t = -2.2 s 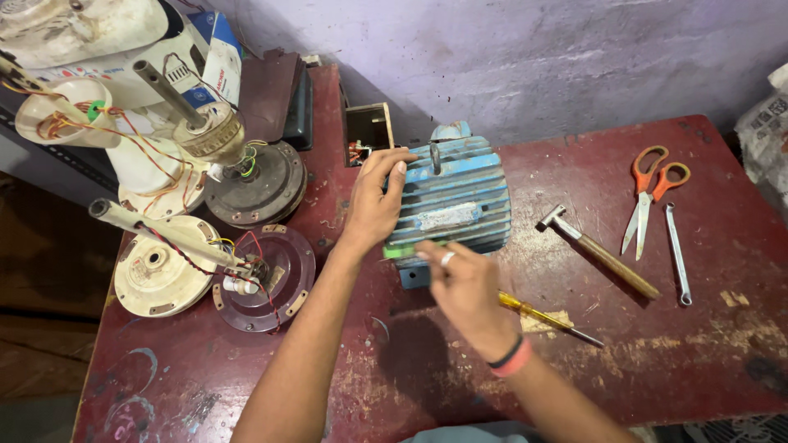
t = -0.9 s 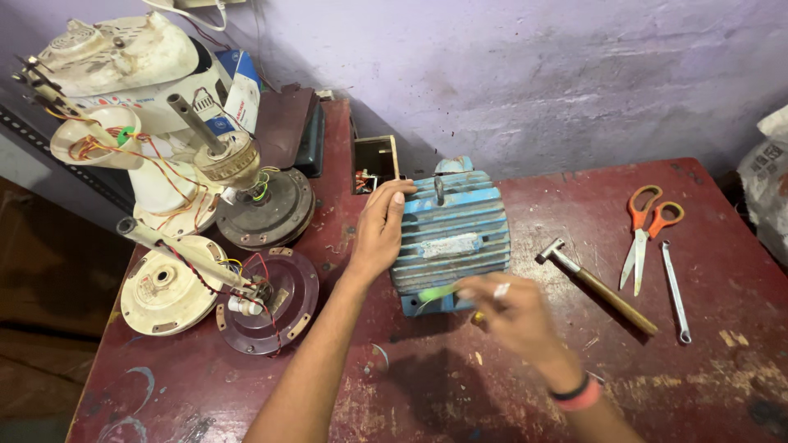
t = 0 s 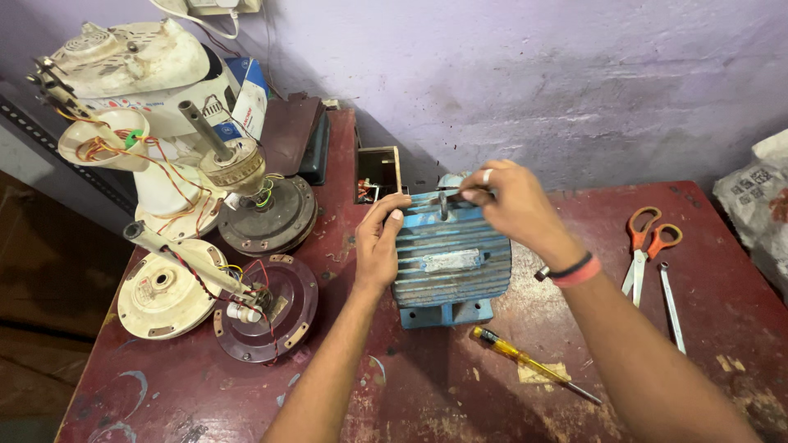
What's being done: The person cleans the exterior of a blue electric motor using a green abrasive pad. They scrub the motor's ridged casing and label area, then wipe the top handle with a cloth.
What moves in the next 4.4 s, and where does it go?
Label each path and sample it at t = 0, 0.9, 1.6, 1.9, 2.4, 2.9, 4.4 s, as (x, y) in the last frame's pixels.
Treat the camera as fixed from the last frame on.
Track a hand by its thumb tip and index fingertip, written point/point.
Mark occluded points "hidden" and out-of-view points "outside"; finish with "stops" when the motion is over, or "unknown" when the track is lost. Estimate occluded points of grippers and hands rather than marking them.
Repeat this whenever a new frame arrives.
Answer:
left hand: (399, 213)/(409, 203) (398, 216)/(402, 186) (396, 214)/(405, 197) (396, 215)/(405, 202) (396, 216)/(404, 199) (396, 216)/(405, 201) (426, 212)/(424, 205)
right hand: (467, 193)/(462, 190) (467, 199)/(458, 191) (434, 204)/(423, 198) (464, 200)/(454, 197) (463, 197)/(452, 195) (486, 196)/(479, 197) (457, 202)/(442, 183)

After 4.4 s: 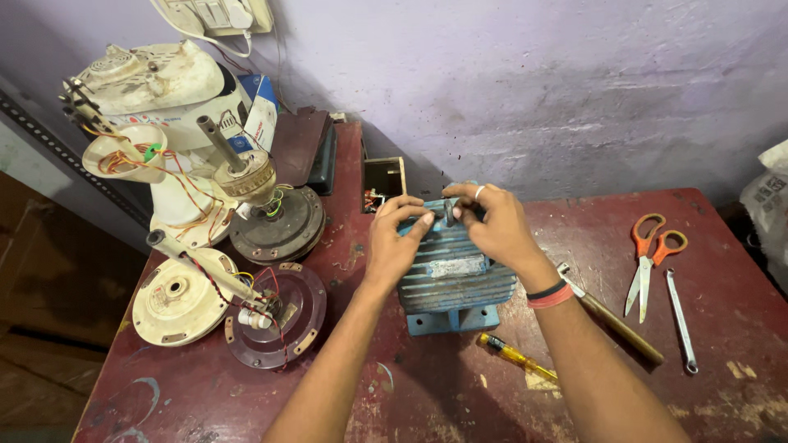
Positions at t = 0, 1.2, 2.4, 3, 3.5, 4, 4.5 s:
green abrasive pad: hidden (409, 220) (406, 222) (424, 221) (415, 223) (436, 223) (440, 222)
left hand: (431, 219)/(430, 212) (418, 222)/(424, 215) (399, 223)/(406, 218) (412, 222)/(419, 216) (402, 226)/(410, 220) (445, 252)/(438, 224) (451, 257)/(436, 221)
right hand: (461, 209)/(446, 191) (477, 196)/(468, 190) (489, 193)/(477, 190) stops

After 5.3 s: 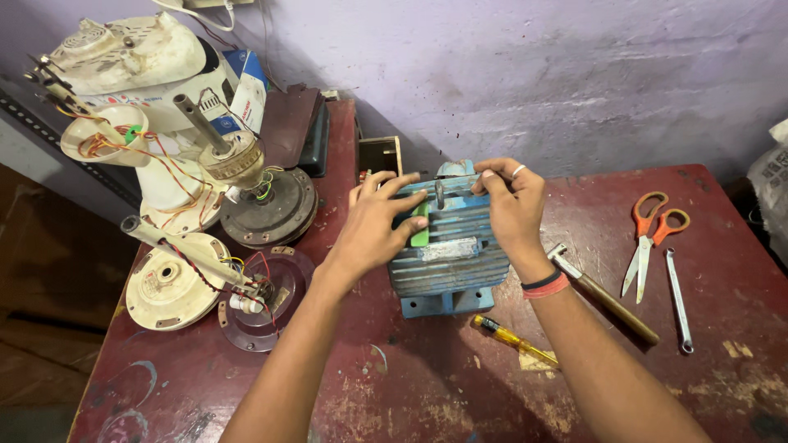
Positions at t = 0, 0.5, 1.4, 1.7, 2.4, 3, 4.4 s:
green abrasive pad: (420, 225) (427, 226) (431, 222) (422, 210) (428, 227) (405, 239) (400, 236)
left hand: (425, 225)/(425, 200) (428, 213)/(426, 191) (426, 206)/(424, 187) (427, 220)/(424, 197) (425, 211)/(421, 192) (406, 233)/(400, 210) (404, 234)/(391, 202)

